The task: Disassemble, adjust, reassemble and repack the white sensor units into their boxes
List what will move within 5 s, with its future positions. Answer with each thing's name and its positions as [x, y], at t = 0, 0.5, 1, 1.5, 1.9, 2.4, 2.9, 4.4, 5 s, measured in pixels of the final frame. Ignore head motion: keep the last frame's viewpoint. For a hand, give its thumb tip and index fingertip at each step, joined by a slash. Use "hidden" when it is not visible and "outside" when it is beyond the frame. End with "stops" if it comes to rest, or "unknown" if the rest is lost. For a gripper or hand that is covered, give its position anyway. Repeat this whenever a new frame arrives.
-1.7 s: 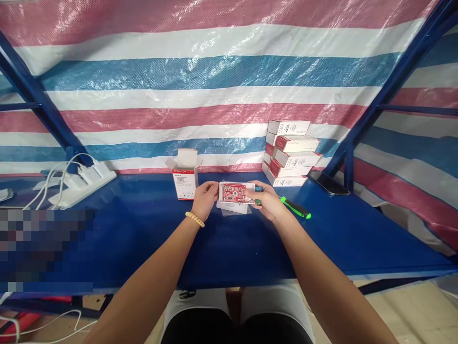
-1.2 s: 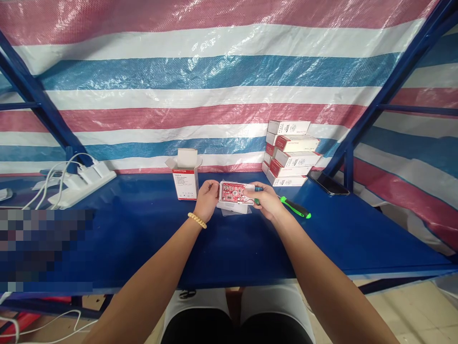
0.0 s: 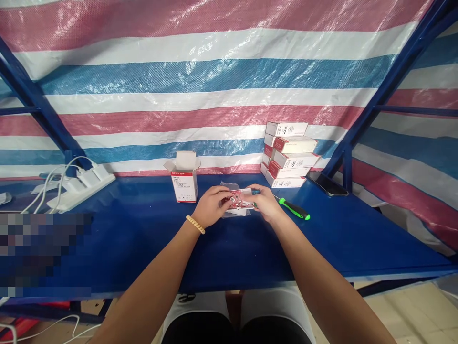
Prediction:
white sensor unit with red circuit board and battery: [238, 200] [236, 200] [236, 199] [236, 200] [234, 197] [234, 195] [234, 197] [231, 193] [224, 189]
left hand: [231, 201]/[236, 196] [229, 199]/[232, 200] [226, 199]/[231, 201] [228, 201]/[232, 201] [230, 198]/[231, 185] [229, 198]/[221, 183] [226, 191]/[224, 186] [230, 190]/[226, 188] [222, 185]/[217, 183]
right hand: [239, 196]/[244, 191] [237, 193]/[243, 192] [237, 193]/[244, 191] [239, 192]/[246, 189] [242, 189]/[248, 187] [238, 194]/[246, 188] [237, 197]/[244, 189] [233, 194]/[241, 192] [240, 193]/[248, 180]

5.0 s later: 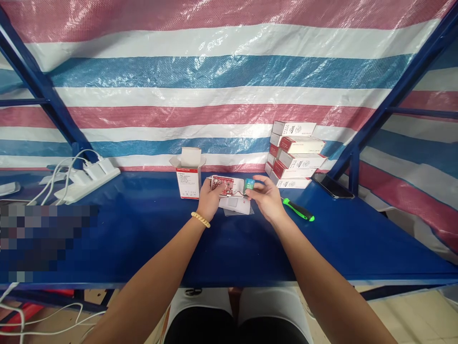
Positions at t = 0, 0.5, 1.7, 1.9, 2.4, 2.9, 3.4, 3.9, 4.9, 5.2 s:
left hand: [226, 183]/[221, 180] [227, 184]/[222, 182] [231, 187]/[224, 180] [231, 188]/[223, 178] [235, 192]/[229, 180] [233, 189]/[225, 178] [227, 185]/[217, 178] [233, 185]/[226, 181] [231, 192]/[224, 178] [228, 188]/[225, 182]
right hand: [245, 191]/[253, 179] [240, 191]/[247, 182] [246, 184]/[245, 186] [245, 184]/[249, 183] [240, 188]/[245, 185] [239, 189]/[241, 185] [237, 193]/[240, 189] [235, 200]/[236, 193] [256, 189]/[256, 187] [266, 191]/[262, 188]

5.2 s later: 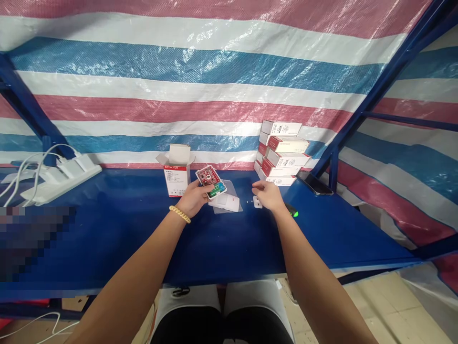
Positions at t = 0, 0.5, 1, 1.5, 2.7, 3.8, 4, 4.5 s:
white sensor unit with red circuit board and battery: [211, 182] [213, 184] [216, 189] [218, 187] [238, 222] stops
left hand: [217, 187]/[214, 181] [219, 191]/[215, 180] [222, 197]/[218, 182] [227, 195]/[217, 181] [230, 235]/[235, 218] [232, 227]/[233, 211] [227, 212]/[231, 205] [225, 210]/[230, 204]
right hand: [254, 189]/[250, 186] [250, 201]/[247, 202] [240, 195]/[236, 192] [218, 208]/[222, 184] [254, 200]/[251, 201] [256, 198]/[250, 196] [252, 201]/[250, 200] [251, 201]/[248, 202]

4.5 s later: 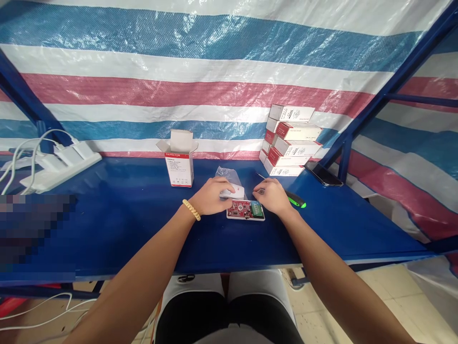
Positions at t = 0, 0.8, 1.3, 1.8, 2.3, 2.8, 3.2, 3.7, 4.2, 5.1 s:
green and black screwdriver: [293, 199] [293, 199] [293, 199] [287, 193] [286, 179] [280, 187] [279, 188] [278, 188] [278, 190] [280, 175]
left hand: [230, 200]/[235, 194] [230, 199]/[235, 194] [247, 193]/[245, 191] [228, 178]/[228, 181] [226, 177]/[224, 179] [228, 179]/[227, 181] [227, 178]/[227, 180] [227, 179]/[227, 180] [227, 181]/[227, 184] [235, 187]/[231, 190]
right hand: [256, 190]/[253, 192] [255, 192]/[252, 197] [246, 189]/[245, 192] [281, 183]/[284, 181] [278, 181]/[276, 178] [272, 191]/[268, 185] [271, 192]/[268, 186] [271, 192]/[267, 188] [269, 193]/[267, 189] [290, 167]/[286, 168]

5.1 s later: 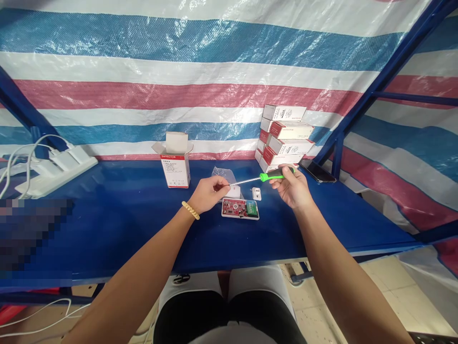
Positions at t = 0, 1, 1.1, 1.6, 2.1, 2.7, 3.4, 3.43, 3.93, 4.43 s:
green and black screwdriver: [273, 174] [275, 168] [271, 165] [262, 168] [261, 170] [255, 169] [247, 169] [245, 169] [243, 170] hidden
left hand: [230, 187]/[227, 190] [232, 221]/[234, 208] [232, 221]/[234, 209] [231, 221]/[232, 211] [232, 221]/[233, 209] stops
right hand: [283, 165]/[279, 167] [281, 144]/[280, 146] [277, 141]/[274, 142] [268, 144]/[264, 141] [266, 146]/[264, 149] [255, 146]/[252, 142] [236, 153]/[247, 154] [235, 154]/[244, 155] [240, 158]/[245, 161] unknown

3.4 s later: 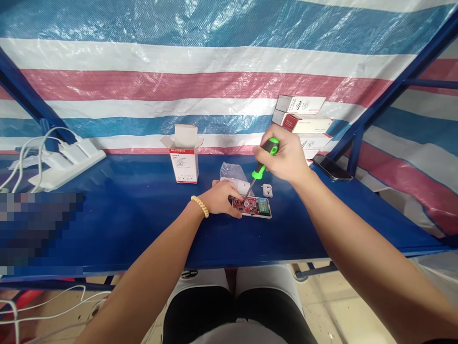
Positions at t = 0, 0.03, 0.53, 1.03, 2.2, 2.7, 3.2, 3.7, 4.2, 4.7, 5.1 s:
green and black screwdriver: [262, 164] [260, 165] [258, 165] hidden [255, 166] [256, 171] [256, 170] [253, 173] [255, 171] [250, 171] [249, 169]
left hand: [243, 219]/[244, 204] [243, 219]/[244, 204] [243, 219]/[244, 204] [244, 219]/[244, 204] [244, 218]/[239, 203] [242, 215]/[241, 188] [237, 212]/[235, 190] stops

